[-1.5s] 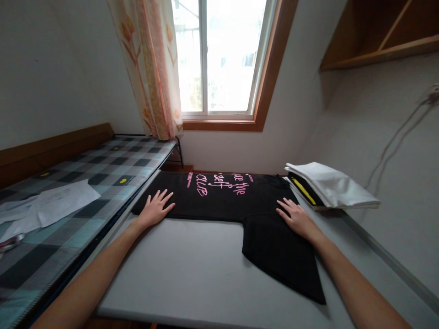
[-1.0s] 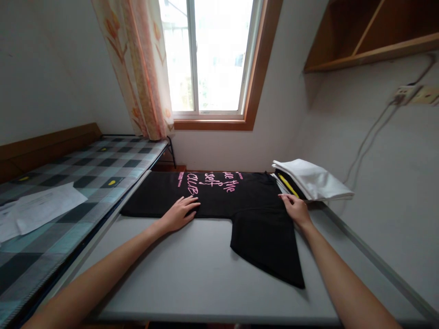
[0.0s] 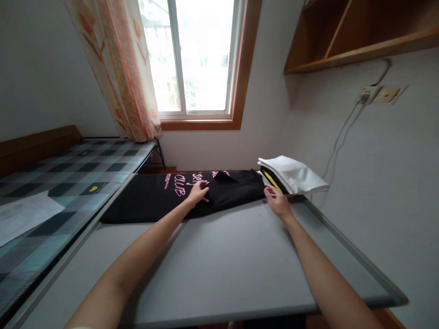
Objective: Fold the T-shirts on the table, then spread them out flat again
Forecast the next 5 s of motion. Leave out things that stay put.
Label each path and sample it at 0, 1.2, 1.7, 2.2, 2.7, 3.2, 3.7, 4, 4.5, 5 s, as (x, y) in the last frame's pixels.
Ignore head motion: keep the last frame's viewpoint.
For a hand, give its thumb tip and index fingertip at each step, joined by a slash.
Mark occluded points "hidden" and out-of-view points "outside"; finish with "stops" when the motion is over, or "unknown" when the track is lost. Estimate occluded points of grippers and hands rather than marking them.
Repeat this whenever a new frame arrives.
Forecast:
left hand: (213, 186)/(210, 182) (218, 216)/(222, 211) (217, 209)/(217, 211) (216, 211)/(219, 205) (219, 214)/(223, 210) (219, 213)/(223, 208) (219, 214)/(223, 207) (218, 216)/(217, 199) (131, 220)/(140, 217) (88, 213)/(100, 213)
right hand: (265, 189)/(263, 186) (261, 192)/(260, 193) (262, 192)/(263, 197) (265, 195)/(266, 200) (268, 197)/(268, 201) (270, 200)/(270, 203) (238, 201)/(236, 190) (240, 204)/(241, 193) (267, 206)/(257, 203) (269, 204)/(262, 204)

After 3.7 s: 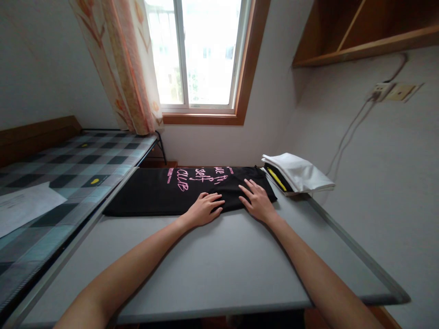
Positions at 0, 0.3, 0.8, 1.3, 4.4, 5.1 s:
left hand: (223, 210)/(227, 203) (221, 212)/(221, 195) (134, 213)/(143, 210) (91, 205)/(103, 205) (116, 193)/(113, 191) unknown
right hand: (241, 197)/(240, 187) (243, 200)/(244, 189) (270, 203)/(260, 200) (273, 201)/(266, 201) (245, 190)/(246, 185) (269, 188)/(266, 184)

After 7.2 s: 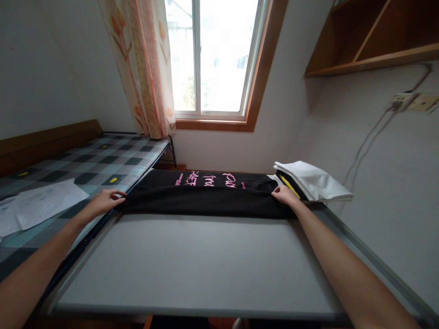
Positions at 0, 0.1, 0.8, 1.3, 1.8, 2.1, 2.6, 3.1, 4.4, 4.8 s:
black T-shirt with pink lettering: (206, 195) (206, 194) (206, 194) (207, 194) (207, 194) (208, 194) (211, 203) (211, 208) (207, 210) (207, 210)
left hand: (126, 200)/(125, 198) (127, 199)/(125, 197) (141, 182)/(139, 181) (155, 199)/(158, 194) (124, 210)/(134, 205) (123, 203)/(134, 200) (117, 227)/(128, 227) (110, 241)/(115, 237) (201, 189)/(201, 182) (201, 189)/(200, 181)

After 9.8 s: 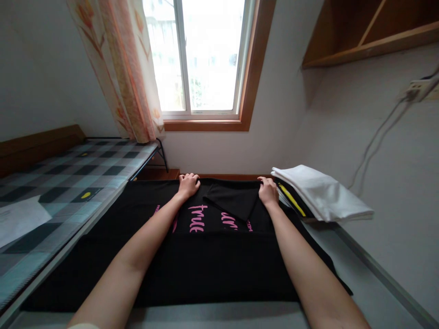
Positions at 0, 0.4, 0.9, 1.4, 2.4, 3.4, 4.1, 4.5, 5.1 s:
black T-shirt with pink lettering: (192, 233) (193, 232) (192, 233) (192, 243) (191, 248) (188, 243) (190, 248) stops
left hand: (200, 181)/(200, 180) (154, 185)/(157, 182) (125, 189)/(127, 188) (90, 241)/(101, 235) (91, 252)/(94, 247) (220, 237)/(222, 236) (205, 228)/(206, 212) (203, 232)/(205, 213) unknown
right hand: (262, 184)/(257, 180) (259, 186)/(255, 182) (267, 184)/(260, 181) (290, 227)/(281, 223) (293, 236)/(290, 234) (294, 235)/(286, 227) (264, 215)/(262, 210) (246, 214)/(251, 203) (257, 210)/(266, 202)

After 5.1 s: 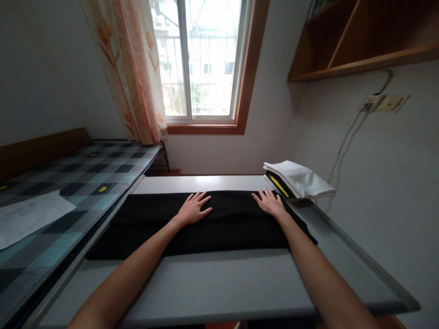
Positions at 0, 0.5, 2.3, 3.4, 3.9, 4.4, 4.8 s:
black T-shirt with pink lettering: (204, 220) (204, 220) hidden (203, 218) (200, 214) (198, 210) (211, 210)
right hand: (253, 194)/(259, 190) (240, 198)/(242, 191) (251, 199)/(254, 193) (250, 211)/(249, 199) (236, 199)/(236, 190) stops

